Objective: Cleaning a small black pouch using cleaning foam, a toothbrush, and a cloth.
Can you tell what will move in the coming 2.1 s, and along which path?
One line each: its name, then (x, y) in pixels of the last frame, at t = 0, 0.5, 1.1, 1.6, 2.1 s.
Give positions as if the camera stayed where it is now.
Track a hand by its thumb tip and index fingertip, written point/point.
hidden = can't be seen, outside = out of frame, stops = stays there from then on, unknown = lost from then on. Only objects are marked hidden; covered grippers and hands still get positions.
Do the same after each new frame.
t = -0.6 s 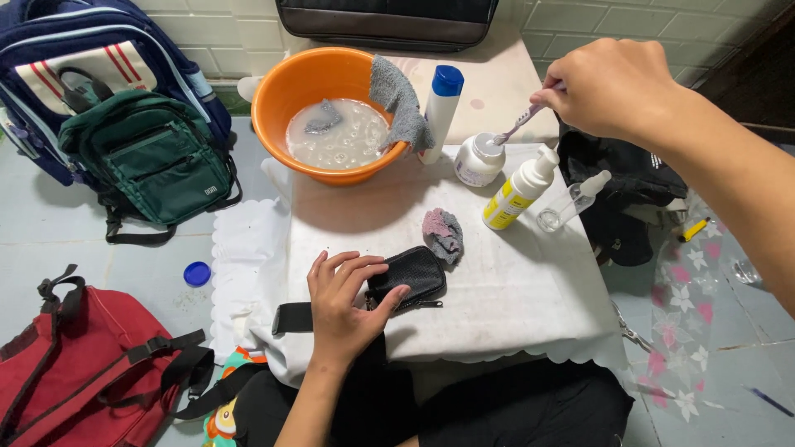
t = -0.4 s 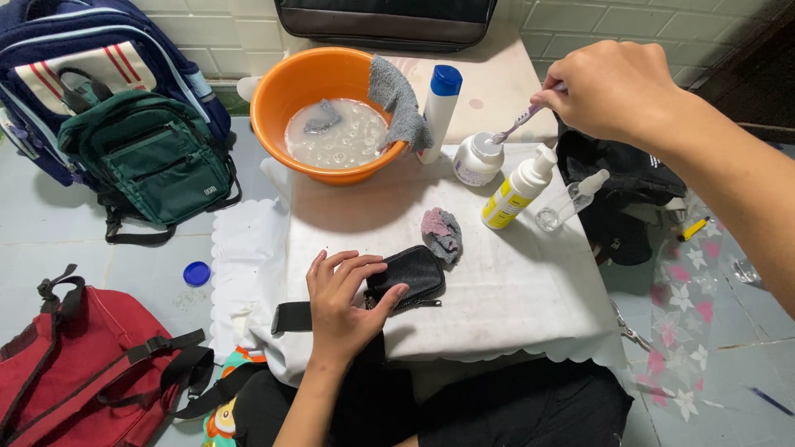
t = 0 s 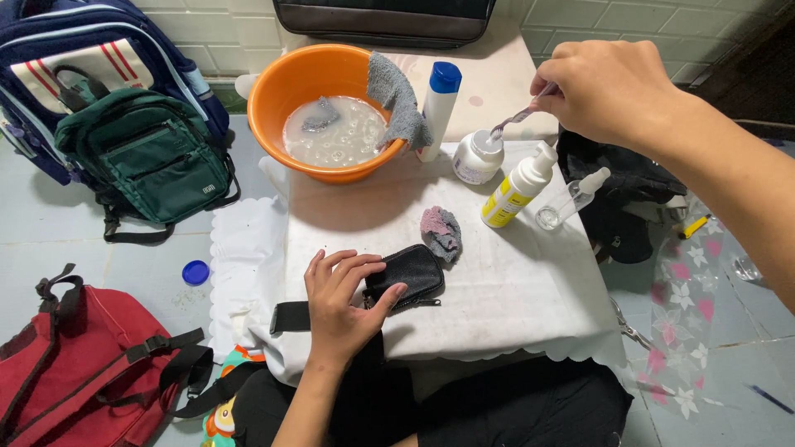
light purple toothbrush: (527, 112) (530, 111) (529, 115) (528, 111) (596, 149)
right hand: (541, 98)/(551, 95) (548, 91)/(551, 89) (548, 97)/(543, 98) (546, 93)/(544, 92) (620, 169)/(627, 142)

